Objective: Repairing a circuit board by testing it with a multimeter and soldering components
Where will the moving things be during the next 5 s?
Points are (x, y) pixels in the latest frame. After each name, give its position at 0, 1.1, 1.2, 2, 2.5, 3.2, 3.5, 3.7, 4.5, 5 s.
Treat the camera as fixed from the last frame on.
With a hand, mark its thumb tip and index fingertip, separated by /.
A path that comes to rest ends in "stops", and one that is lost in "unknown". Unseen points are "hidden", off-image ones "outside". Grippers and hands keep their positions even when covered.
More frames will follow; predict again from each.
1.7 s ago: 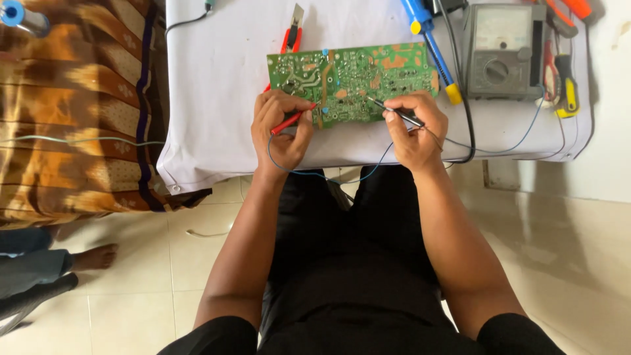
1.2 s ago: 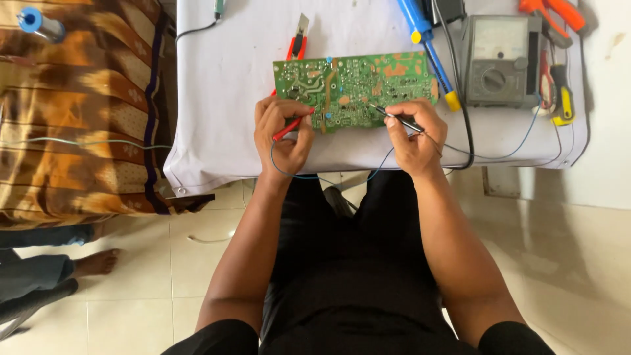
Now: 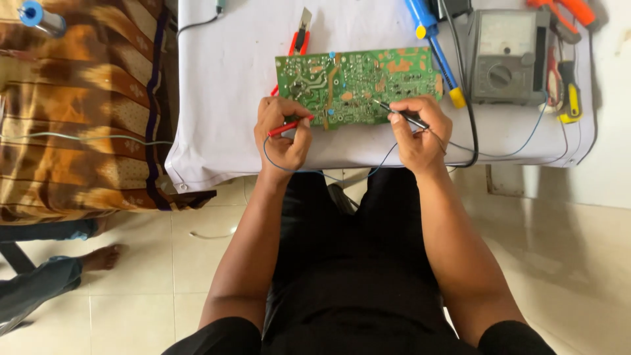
black multimeter probe: (407, 116) (407, 114) (406, 119) (417, 107) (381, 121) (371, 125) (369, 127) (373, 130) stops
left hand: (306, 117)/(307, 116) (308, 118)/(304, 114) (307, 116)/(304, 112) (320, 123)/(317, 121) stops
right hand: (396, 109)/(395, 104) (397, 111)/(396, 106) (397, 111)/(396, 107) (407, 103)/(405, 101) (365, 117)/(365, 111) (357, 124)/(355, 118) stops

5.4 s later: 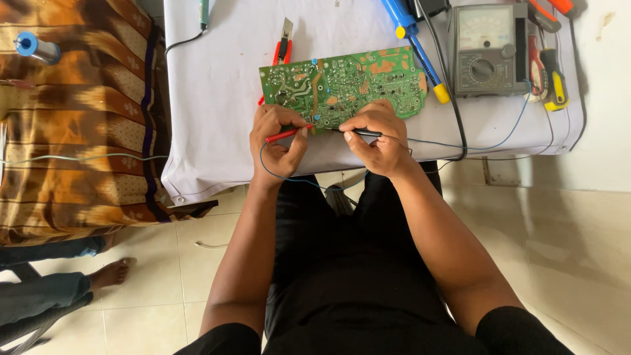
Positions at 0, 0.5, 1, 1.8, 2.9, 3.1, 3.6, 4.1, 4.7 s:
red multimeter probe: (287, 134) (287, 135) (284, 134) (406, 211) hidden hidden hidden hidden hidden
black multimeter probe: (361, 132) (361, 132) (382, 142) (400, 209) hidden hidden hidden hidden hidden
red utility knife: (282, 53) (282, 53) (282, 53) hidden (395, 194) (383, 181) (364, 145) (351, 143) (351, 145)
left hand: (305, 129)/(304, 127) (306, 128)/(304, 127) (303, 128)/(301, 125) (298, 31)/(297, 19) (351, 165)/(317, 131) (328, 133)/(268, 73) (328, 144)/(266, 76) stops
right hand: (345, 132)/(342, 130) (344, 131)/(343, 127) (369, 144)/(361, 143) (406, 215)/(399, 200) (380, 198)/(385, 165) (374, 176)/(371, 153) (350, 144)/(341, 125) stops

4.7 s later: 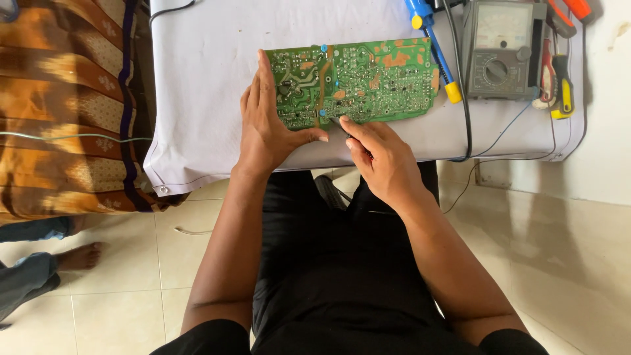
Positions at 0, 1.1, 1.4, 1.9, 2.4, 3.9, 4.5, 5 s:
red utility knife: (353, 139) (362, 152) (360, 149) (358, 145) (358, 145) (361, 156) stops

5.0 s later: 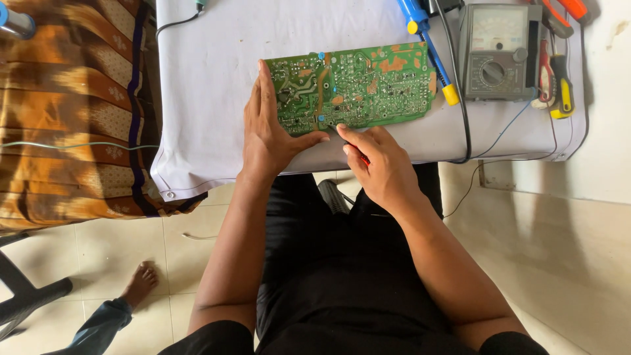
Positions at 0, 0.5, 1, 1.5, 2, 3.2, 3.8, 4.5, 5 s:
red utility knife: (363, 158) (388, 182) (392, 187) (436, 144) (430, 148) (428, 149) (428, 149) (424, 140) (422, 134)
left hand: (332, 138)/(263, 68) (334, 133)/(260, 60) (333, 132)/(262, 61) (329, 134)/(264, 62) (328, 137)/(262, 64) (273, 105)/(274, 91) (273, 104)/(279, 87) (273, 101)/(273, 77) (270, 100)/(278, 72)
right hand: (350, 149)/(342, 127) (387, 163)/(384, 138) (393, 168)/(392, 143) (444, 100)/(429, 111) (429, 114)/(417, 127) (430, 115)/(415, 127) (433, 110)/(418, 122) unknown

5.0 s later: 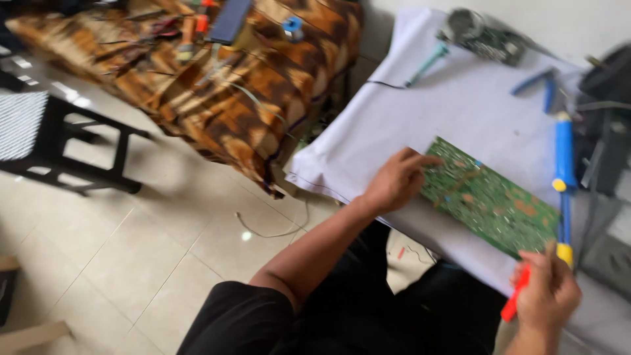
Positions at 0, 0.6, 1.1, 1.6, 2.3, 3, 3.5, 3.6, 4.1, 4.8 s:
red utility knife: (520, 287) (531, 292) (535, 294) (538, 295) (532, 296) stops
left hand: (419, 177)/(443, 165) (423, 174)/(437, 158) (413, 173)/(423, 154) (412, 174)/(419, 156) (435, 186)/(431, 161) (444, 195)/(440, 163) stops
right hand: (546, 255)/(527, 258) (549, 268)/(559, 260) (561, 270)/(575, 258) (566, 270)/(582, 254) (556, 271)/(561, 258) (556, 272)/(561, 258) (555, 272)/(564, 253) (553, 271)/(563, 254) (553, 268)/(558, 254) (551, 269)/(556, 254)

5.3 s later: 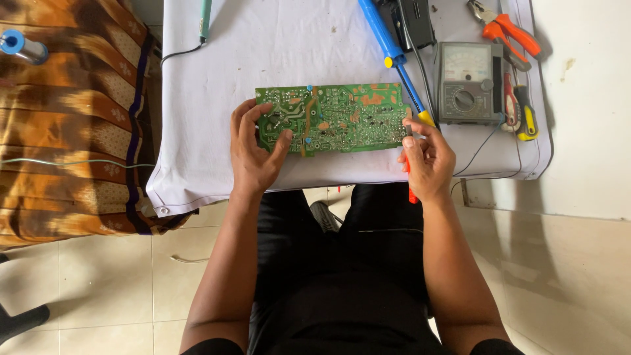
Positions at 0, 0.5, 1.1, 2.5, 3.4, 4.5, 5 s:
left hand: (287, 130)/(267, 107) (287, 130)/(267, 106) (285, 130)/(270, 114) (280, 126)/(272, 114) (280, 126)/(275, 113) (275, 133)/(275, 114) (276, 144)/(275, 114)

